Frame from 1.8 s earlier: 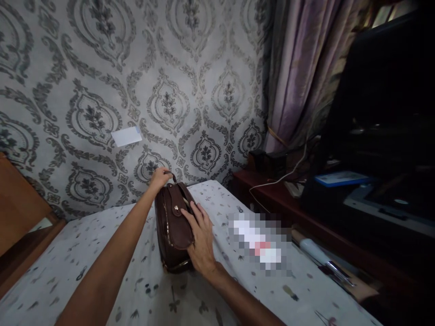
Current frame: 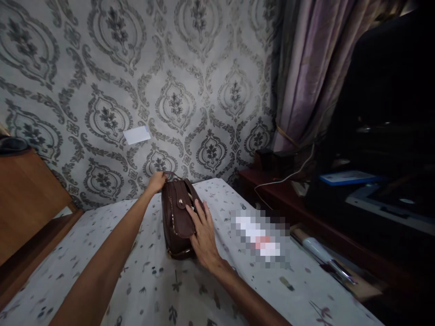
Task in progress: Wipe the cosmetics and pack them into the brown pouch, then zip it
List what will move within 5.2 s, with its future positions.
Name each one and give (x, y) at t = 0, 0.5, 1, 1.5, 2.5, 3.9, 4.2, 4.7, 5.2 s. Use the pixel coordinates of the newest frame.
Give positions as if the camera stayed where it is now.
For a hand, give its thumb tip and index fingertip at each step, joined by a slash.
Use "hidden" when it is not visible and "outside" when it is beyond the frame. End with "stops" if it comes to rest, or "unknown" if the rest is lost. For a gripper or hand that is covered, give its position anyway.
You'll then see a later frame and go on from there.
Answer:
left hand: (170, 175)/(167, 174) (175, 177)/(173, 178) (181, 170)/(180, 174) (181, 175)/(179, 179) (184, 193)/(186, 182) (179, 213)/(189, 200) (167, 200)/(170, 185) (168, 178)/(167, 185) unknown
right hand: (194, 229)/(186, 205) (191, 226)/(186, 205) (193, 227)/(187, 206) (195, 231)/(188, 206) (196, 220)/(190, 198) (192, 219)/(190, 198) (192, 223)/(187, 204) stops

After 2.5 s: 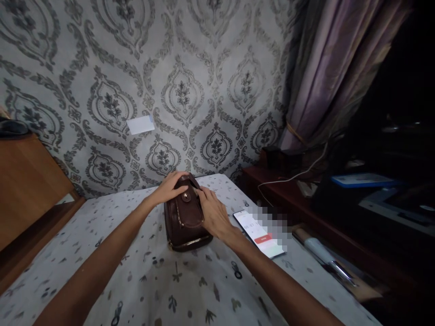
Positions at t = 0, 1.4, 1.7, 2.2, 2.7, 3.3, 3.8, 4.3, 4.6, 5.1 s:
left hand: (187, 187)/(190, 176) (182, 207)/(192, 194) (170, 193)/(173, 178) (171, 171)/(169, 177) unknown
right hand: (198, 214)/(193, 192) (195, 213)/(193, 192) (194, 218)/(190, 198) (194, 216)/(190, 198) (196, 219)/(189, 199) (193, 219)/(189, 200) (196, 220)/(192, 197) (197, 218)/(196, 197) (197, 219)/(194, 200) (198, 221)/(192, 202)

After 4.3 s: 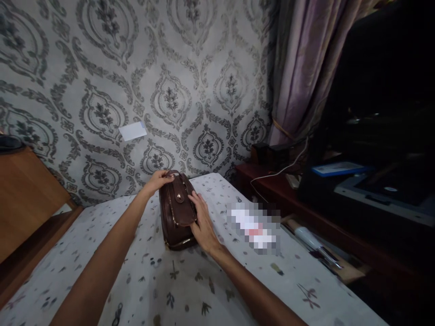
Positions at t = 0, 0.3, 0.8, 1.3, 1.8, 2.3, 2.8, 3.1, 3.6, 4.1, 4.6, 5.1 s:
left hand: (175, 179)/(174, 178) (166, 181)/(165, 183) (167, 180)/(165, 181) (165, 184)/(161, 185) (177, 184)/(176, 178) (183, 176)/(179, 180) (186, 182)/(180, 187) (179, 182)/(177, 183) (166, 184)/(163, 189) (168, 187)/(167, 190) (187, 184)/(181, 187) (189, 184)/(182, 188)

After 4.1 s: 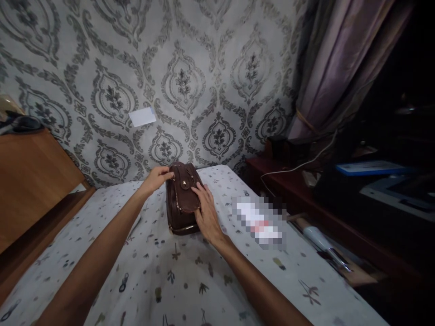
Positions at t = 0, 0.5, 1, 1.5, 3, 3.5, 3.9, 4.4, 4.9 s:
left hand: (175, 174)/(173, 177) (194, 173)/(187, 175) (196, 173)/(189, 176) (179, 177)/(176, 178) (192, 180)/(188, 179) (194, 177)/(188, 179) (194, 179)/(190, 180) (176, 182)/(173, 186) (174, 180)/(171, 185)
right hand: (195, 204)/(191, 188) (198, 209)/(191, 190) (199, 208)/(193, 187) (195, 206)/(187, 192) (199, 214)/(186, 197) (200, 216)/(188, 202) (200, 218)/(189, 202) (197, 222)/(188, 205) (192, 226)/(180, 208)

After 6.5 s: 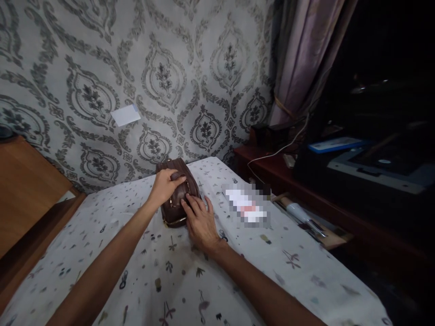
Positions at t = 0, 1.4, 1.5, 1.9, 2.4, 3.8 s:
left hand: (184, 177)/(179, 184) (166, 189)/(163, 196) (166, 190)/(163, 197) (168, 190)/(166, 194) (186, 183)/(184, 186) (188, 205)/(190, 212)
right hand: (189, 215)/(181, 200) (178, 226)/(171, 214) (179, 226)/(171, 214) (185, 221)/(176, 215) (187, 220)/(179, 212) (182, 230)/(174, 219)

